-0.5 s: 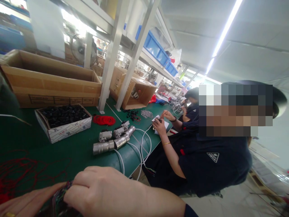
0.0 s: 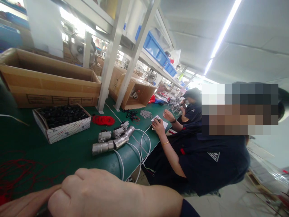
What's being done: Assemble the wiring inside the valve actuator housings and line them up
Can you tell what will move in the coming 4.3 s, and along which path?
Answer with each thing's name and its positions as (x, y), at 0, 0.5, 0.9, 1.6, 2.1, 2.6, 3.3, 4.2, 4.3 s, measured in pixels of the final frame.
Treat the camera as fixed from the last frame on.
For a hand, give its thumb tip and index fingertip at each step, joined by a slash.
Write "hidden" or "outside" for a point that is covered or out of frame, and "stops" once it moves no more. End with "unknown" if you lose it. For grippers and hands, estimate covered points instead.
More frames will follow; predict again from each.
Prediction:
steel valve with open grey actuator and white cable: hidden hidden (66, 215) (66, 213) (56, 206) (80, 153) hidden (94, 151) (94, 151)
steel valve with grey actuator and white cable: (103, 143) (103, 143) (103, 143) (103, 143) (103, 143) (103, 143) (110, 140) (115, 141) (115, 141)
steel valve with grey actuator and white cable: (120, 137) (120, 137) (120, 137) (120, 137) (120, 137) (120, 137) (125, 136) (129, 139) (129, 139)
right hand: (54, 214)/(61, 211) (63, 207)/(64, 216) (67, 209)/outside (63, 206)/(53, 215) (103, 164)/(99, 159) (89, 187)/(77, 195) (112, 150)/(102, 146) (91, 160)/(85, 157) (82, 161)/(77, 160)

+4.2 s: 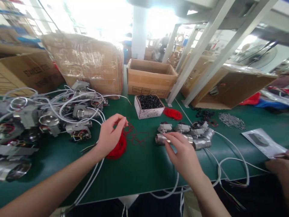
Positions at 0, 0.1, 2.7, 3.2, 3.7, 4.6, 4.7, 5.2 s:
steel valve with open grey actuator and white cable: hidden hidden (151, 162) (145, 163) (145, 163) (146, 176) (147, 177) (148, 175)
left hand: (126, 119)/(128, 126) (120, 119)/(121, 126) (153, 166)/(148, 150) (143, 172)/(148, 150) (143, 182)/(148, 149) (134, 192)/(143, 171) (136, 190)/(142, 175) (141, 193)/(154, 190)
right hand: (166, 140)/(161, 135) (159, 137)/(155, 134) (169, 157)/(164, 151) (147, 175)/(153, 148) (147, 173)/(149, 151) (146, 187)/(150, 162) (149, 188)/(149, 163) (156, 191)/(147, 162)

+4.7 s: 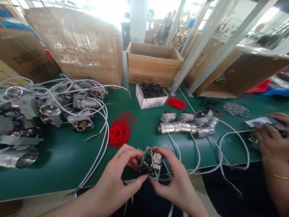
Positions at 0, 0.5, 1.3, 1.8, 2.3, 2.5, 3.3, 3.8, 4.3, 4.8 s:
steel valve with open grey actuator and white cable: (151, 163) (153, 161) (153, 161) (153, 162) (151, 161) (151, 160) (143, 163) (138, 160) (138, 159) (144, 156)
thin red rubber sealing ring: hidden hidden hidden hidden hidden hidden hidden (122, 117) (123, 111) (144, 117)
left hand: (141, 174)/(146, 162) (147, 178)/(159, 175) (152, 169)/(151, 163) (150, 177)/(158, 152) (152, 169)/(157, 152) (150, 166)/(157, 150) (145, 178)/(148, 152) (146, 178)/(142, 147) (146, 177)/(141, 144) (145, 174)/(149, 145)
right hand: (153, 172)/(153, 151) (160, 175)/(151, 149) (159, 175)/(151, 149) (158, 174)/(159, 155) (163, 169)/(157, 154) (164, 172)/(156, 156) (153, 127)/(148, 126) (122, 115)/(121, 116) (125, 108)/(124, 110) (147, 108)/(149, 109)

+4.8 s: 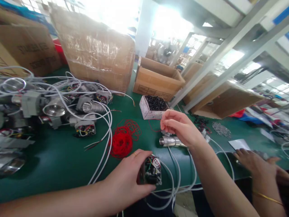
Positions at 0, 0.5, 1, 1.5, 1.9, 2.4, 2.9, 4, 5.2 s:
steel valve with open grey actuator and white cable: (151, 170) (153, 176) (152, 179) stops
thin red rubber sealing ring: (158, 131) (172, 186) (156, 177) (152, 178) stops
left hand: (153, 190)/(157, 158) (152, 195)/(158, 166) (150, 162)/(159, 165) (150, 162)/(159, 164) (151, 167)/(159, 169) (150, 169)/(157, 174) (151, 165)/(151, 178) (152, 165)/(153, 175) (151, 164)/(155, 173)
right hand: (162, 123)/(163, 123) (179, 183)/(184, 193) (162, 174)/(163, 179) (156, 163)/(157, 168) (156, 164)/(156, 169) (153, 163)/(154, 166) (153, 164)/(152, 168) (156, 163)/(157, 165) (156, 162)/(157, 166)

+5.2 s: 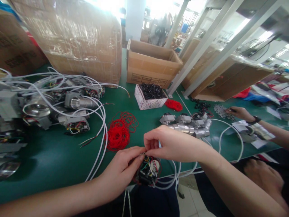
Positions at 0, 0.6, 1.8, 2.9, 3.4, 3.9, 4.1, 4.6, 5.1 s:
steel valve with open grey actuator and white cable: (148, 171) (149, 168) (149, 164) (150, 162) (150, 165) (150, 165) (150, 166) (151, 167) (150, 168)
thin red rubber sealing ring: (149, 168) (150, 166) (150, 163) (150, 162) (150, 165) (151, 166) stops
left hand: (146, 155)/(151, 163) (145, 155)/(152, 152) (144, 171)/(151, 146) (146, 176)/(150, 145) (152, 177)/(151, 149) (153, 177)/(150, 150) (153, 177)/(150, 150) (152, 180)/(151, 152) (151, 182)/(152, 155)
right hand: (151, 153)/(152, 156) (158, 163)/(160, 160) (155, 172)/(154, 154) (151, 178)/(155, 152) (149, 180)/(154, 155) (152, 180)/(156, 155) (153, 178)/(156, 156) (156, 166)/(157, 157) (157, 159)/(158, 159)

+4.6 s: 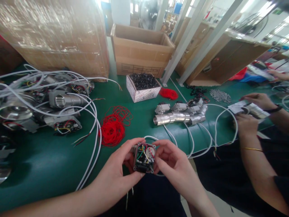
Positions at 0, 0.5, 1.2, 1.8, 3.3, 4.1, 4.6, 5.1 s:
steel valve with open grey actuator and white cable: (145, 158) (144, 159) (143, 161) (144, 162) (136, 151) (136, 150) (134, 153) (133, 154)
thin red rubber sealing ring: (145, 158) (145, 159) (144, 159) (145, 161) (139, 151) (139, 150) (137, 152) (135, 153)
small black plastic part: hidden hidden hidden hidden (136, 87) (139, 115) (131, 157) (132, 153)
left hand: (146, 170)/(145, 143) (145, 172)/(147, 146) (140, 150)/(146, 147) (140, 147)/(146, 153) (142, 167)/(138, 139) (144, 168)/(138, 138) (146, 169)/(140, 141) (147, 171)/(139, 142)
right hand: (150, 157)/(151, 148) (150, 149)/(152, 149) (151, 147)/(152, 153) (150, 148)/(151, 155) (138, 88)/(135, 88) (137, 114)/(140, 113) (137, 155)/(129, 165) (140, 149)/(136, 162)

